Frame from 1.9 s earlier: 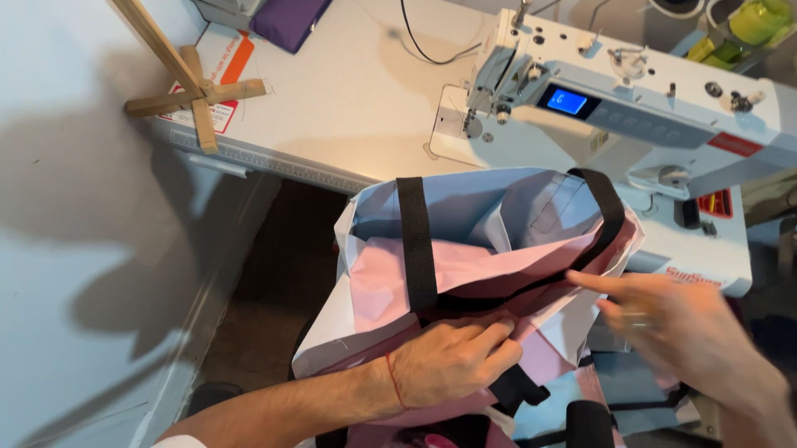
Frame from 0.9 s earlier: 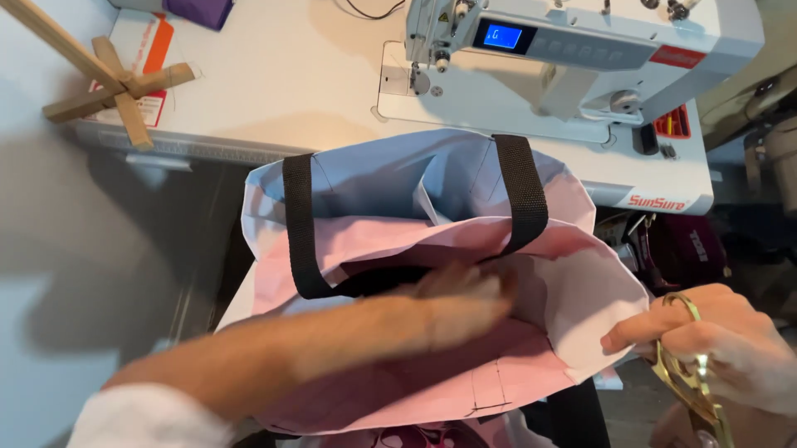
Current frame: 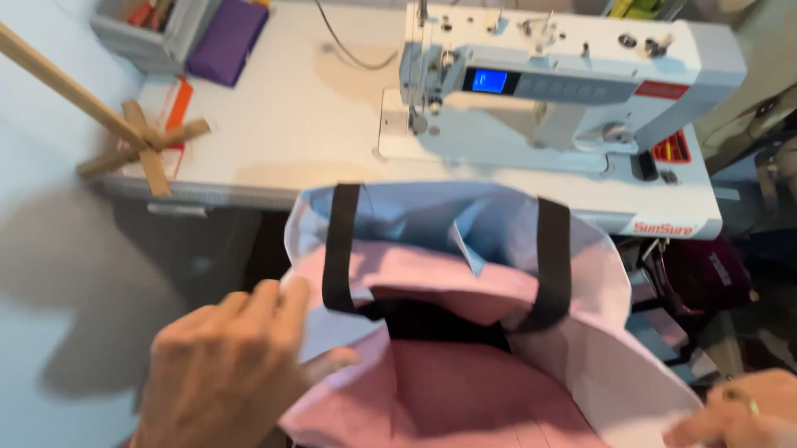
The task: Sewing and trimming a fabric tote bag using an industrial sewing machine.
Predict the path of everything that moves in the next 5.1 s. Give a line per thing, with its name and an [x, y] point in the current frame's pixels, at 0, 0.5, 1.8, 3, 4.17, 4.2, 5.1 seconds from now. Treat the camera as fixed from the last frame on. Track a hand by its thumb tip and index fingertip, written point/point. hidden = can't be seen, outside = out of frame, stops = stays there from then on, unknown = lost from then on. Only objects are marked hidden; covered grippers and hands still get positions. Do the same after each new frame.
pink and white tote bag with black straps: [455, 324] [422, 323] [355, 268] [300, 201] [178, 211] [168, 213] [271, 304]
gold-handled scissors: [741, 404] [635, 252] [595, 177] [604, 160] stops
left hand: [347, 359]/[293, 304] [315, 297]/[290, 292] [206, 291]/[216, 259] [248, 124]/[238, 109] outside outside outside/[7, 390]
right hand: [757, 444]/[733, 423] [577, 281]/[625, 231] [621, 190]/[624, 184] [369, 77]/[354, 1] [398, 292]/[403, 292] [398, 288]/[403, 289] [367, 234]/[382, 236]

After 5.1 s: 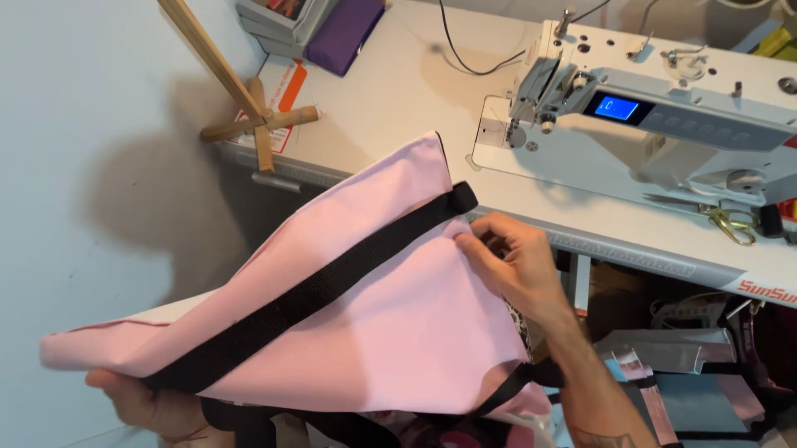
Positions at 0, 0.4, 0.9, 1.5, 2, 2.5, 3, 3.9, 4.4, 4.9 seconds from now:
pink and white tote bag with black straps: [355, 299] [406, 239] [477, 305] [502, 294] [497, 331] [480, 331] [467, 342] [460, 306] [428, 279] [440, 278]
left hand: [95, 385]/[119, 328] [169, 443]/[139, 405] [451, 267]/[451, 258] [452, 305]/[436, 288] [428, 273]/[429, 228] [419, 224]/[407, 225] [425, 251]/[404, 250] [419, 210]/[401, 196] [402, 306]/[385, 291] [412, 268]/[401, 257]
right hand: [459, 249]/[472, 253] [488, 196]/[497, 182] [514, 286]/[511, 262] [483, 308]/[487, 269] [445, 411]/[428, 408] [392, 434]/[410, 436] [382, 445]/[382, 430] [402, 392]/[403, 381] [426, 301]/[422, 281] [432, 278]/[434, 249]

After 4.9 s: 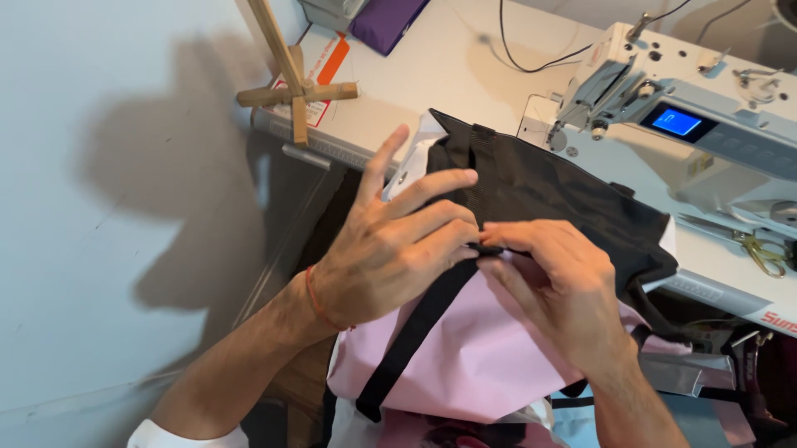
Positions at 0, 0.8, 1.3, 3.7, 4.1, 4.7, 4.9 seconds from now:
pink and white tote bag with black straps: [498, 268] [427, 219] [505, 250] [626, 245] [395, 89] [418, 155] [384, 100]
left hand: [471, 253]/[462, 241] [285, 214]/[240, 199] [352, 258]/[352, 240] unknown
right hand: [485, 267]/[494, 237] [581, 99]/[598, 81] [647, 214]/[662, 217] [681, 269]/[696, 260] [550, 89]/[536, 87] [518, 155]/[516, 160] [528, 146]/[531, 141]

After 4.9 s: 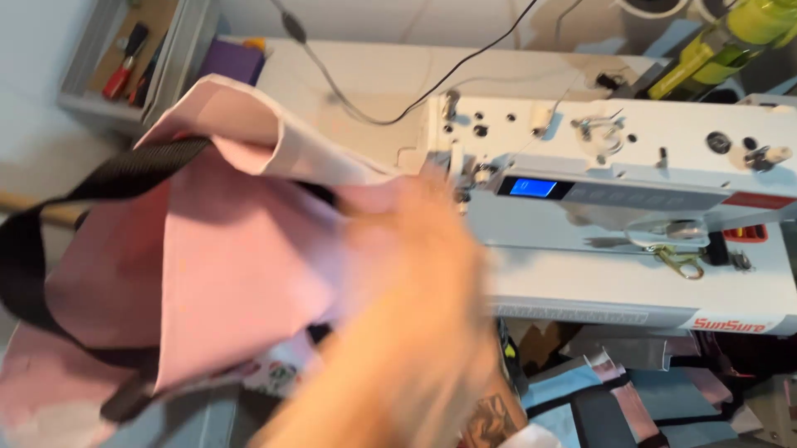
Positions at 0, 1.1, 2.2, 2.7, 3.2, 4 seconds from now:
pink and white tote bag with black straps: [218, 255] [261, 237] [285, 268] [294, 269] [285, 273] [294, 256]
left hand: [419, 258]/[455, 205] [416, 228]/[414, 198] [415, 213]/[423, 206] [417, 220]/[427, 214] [416, 215]/[422, 201] [414, 200]/[421, 193]
right hand: [415, 233]/[418, 222] [409, 258]/[410, 242] [411, 236]/[428, 223] [417, 231]/[425, 227] [418, 250]/[417, 231] [410, 252]/[421, 225]

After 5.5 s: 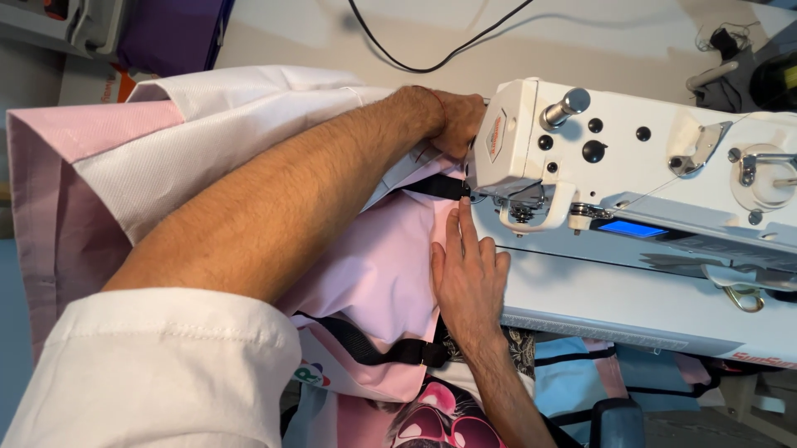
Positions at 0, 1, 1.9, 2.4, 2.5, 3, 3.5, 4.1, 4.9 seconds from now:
pink and white tote bag with black straps: [268, 230] [272, 218] [270, 236] [259, 232] [257, 234] [255, 230] [265, 232] [265, 232] [315, 236]
left hand: [466, 154]/[478, 150] [432, 219]/[436, 202] [420, 223]/[422, 208] [422, 219]/[430, 201] [424, 217]/[438, 196] [423, 216]/[436, 199] [421, 217]/[434, 198] [423, 216]/[435, 198] [408, 222]/[428, 210]
right hand: [437, 248]/[458, 212] [436, 253]/[453, 219] [461, 225]/[472, 214] [452, 212]/[461, 208] [456, 206]/[468, 201] [460, 240]/[473, 233] [473, 255]/[479, 251] [489, 250]/[501, 247] outside

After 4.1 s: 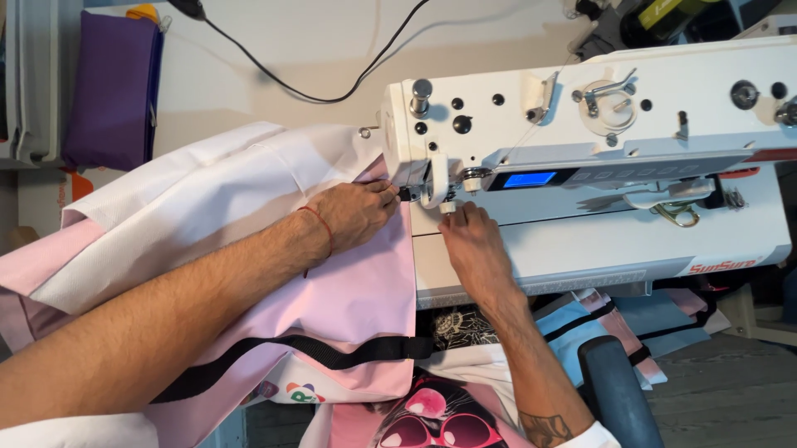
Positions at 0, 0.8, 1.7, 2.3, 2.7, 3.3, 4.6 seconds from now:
pink and white tote bag with black straps: [237, 261] [279, 252] [242, 258] [246, 259] [246, 256] [246, 257] [240, 254]
left hand: [377, 215]/[385, 197] [361, 221]/[379, 208] [381, 204]/[384, 195] [382, 206]/[390, 192] [385, 204]/[391, 192] [381, 202]/[388, 192] [375, 201]/[395, 187]
right hand: [442, 230]/[453, 225] [751, 204]/[758, 203] [746, 215]/[749, 197] [739, 240]/[766, 215] [625, 248]/[643, 220] [616, 238]/[611, 213] [559, 250]/[581, 213]

